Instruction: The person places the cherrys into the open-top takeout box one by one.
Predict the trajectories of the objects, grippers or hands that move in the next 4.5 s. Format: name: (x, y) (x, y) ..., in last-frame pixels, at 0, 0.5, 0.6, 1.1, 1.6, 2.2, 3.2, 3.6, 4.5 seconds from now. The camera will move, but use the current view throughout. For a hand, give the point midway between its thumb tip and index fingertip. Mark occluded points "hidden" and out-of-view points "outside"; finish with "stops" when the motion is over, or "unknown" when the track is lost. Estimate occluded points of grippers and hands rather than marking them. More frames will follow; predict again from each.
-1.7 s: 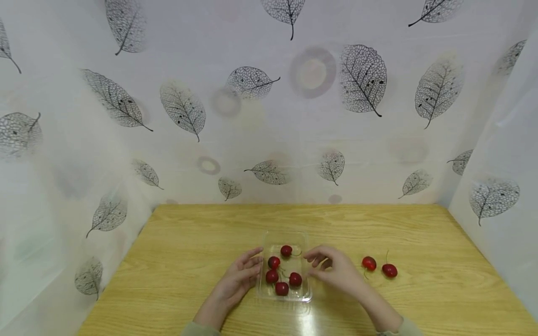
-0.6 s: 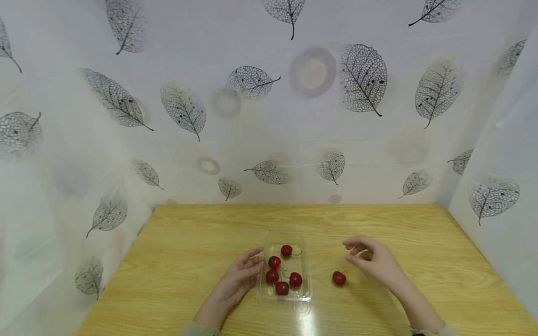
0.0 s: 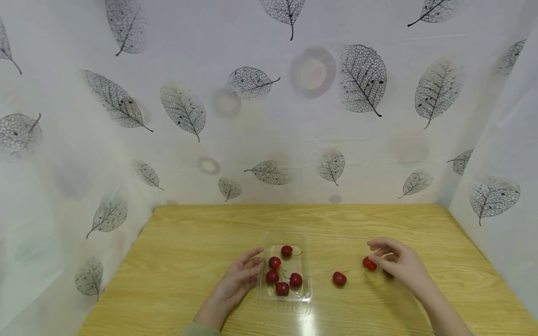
dark red cherry: (390, 271) (390, 271) (390, 271) (390, 271) (390, 271) (388, 270) (388, 271) (389, 270) (374, 258)
right hand: (369, 250) (386, 253) (389, 255) (395, 264) (395, 268) (390, 270) (389, 270) (390, 269) (374, 259)

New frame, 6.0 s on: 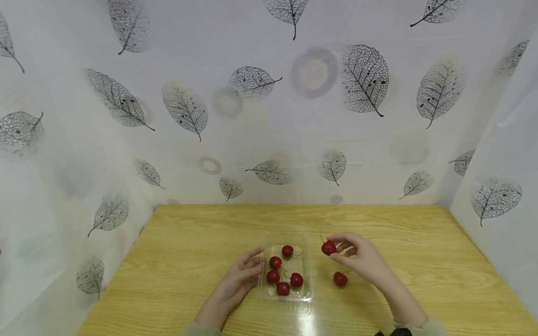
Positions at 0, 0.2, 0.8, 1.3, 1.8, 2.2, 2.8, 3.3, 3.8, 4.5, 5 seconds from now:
dark red cherry: (329, 248) (324, 248) (308, 255) (301, 261) (296, 265) (294, 266) (294, 269) (293, 263) (298, 265) stops
right hand: (328, 248) (324, 248) (309, 255) (301, 261) (296, 265) (295, 267) (296, 269) (294, 268) (297, 266) (312, 260) (328, 256)

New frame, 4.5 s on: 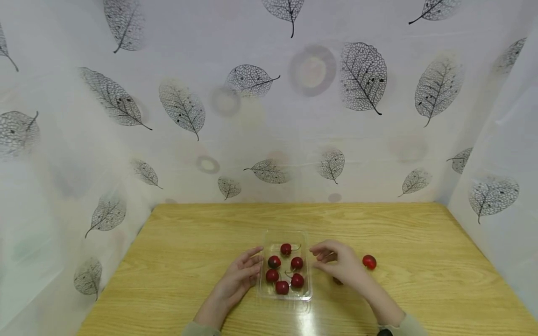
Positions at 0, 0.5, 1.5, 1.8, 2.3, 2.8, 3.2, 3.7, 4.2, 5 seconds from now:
right hand: (311, 259) (327, 255) (352, 252) (360, 251) (368, 253) (373, 257) (373, 259) stops

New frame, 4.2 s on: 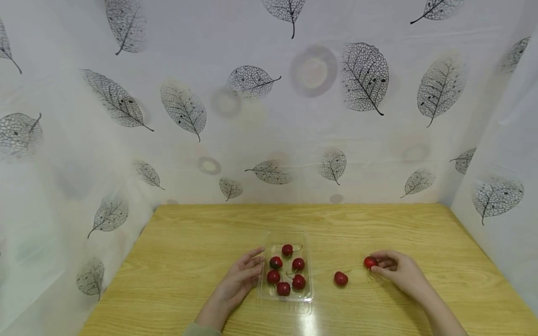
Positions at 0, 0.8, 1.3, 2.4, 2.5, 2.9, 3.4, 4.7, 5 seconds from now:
bright red cherry: (371, 263) (371, 263) (369, 258) (350, 246) (348, 246) (339, 245) (327, 246) (305, 256) (300, 260)
right hand: (372, 264) (372, 263) (369, 259) (350, 247) (348, 247) (339, 247) (327, 247) (305, 257) (300, 259)

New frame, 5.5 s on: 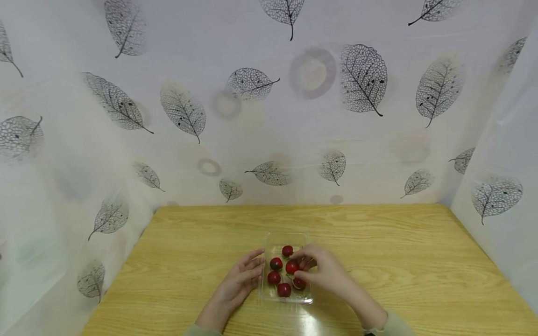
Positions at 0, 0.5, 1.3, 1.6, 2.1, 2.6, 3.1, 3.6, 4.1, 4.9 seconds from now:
right hand: (292, 268) (290, 272) (289, 274) (289, 273) (291, 271) (295, 267) (306, 263) (315, 260) (325, 261) (339, 266)

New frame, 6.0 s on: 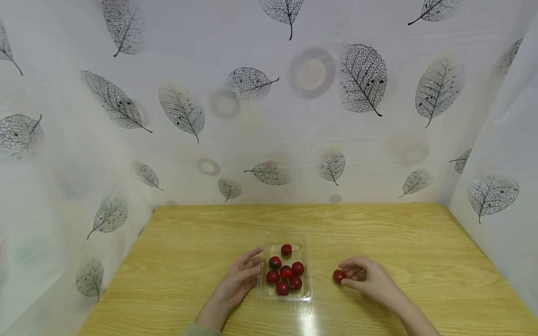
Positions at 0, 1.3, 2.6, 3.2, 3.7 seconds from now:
dark red cherry: (340, 276) (338, 278) (326, 258) (312, 253) (295, 253)
right hand: (340, 277) (338, 281) (326, 260) (312, 254) (295, 253)

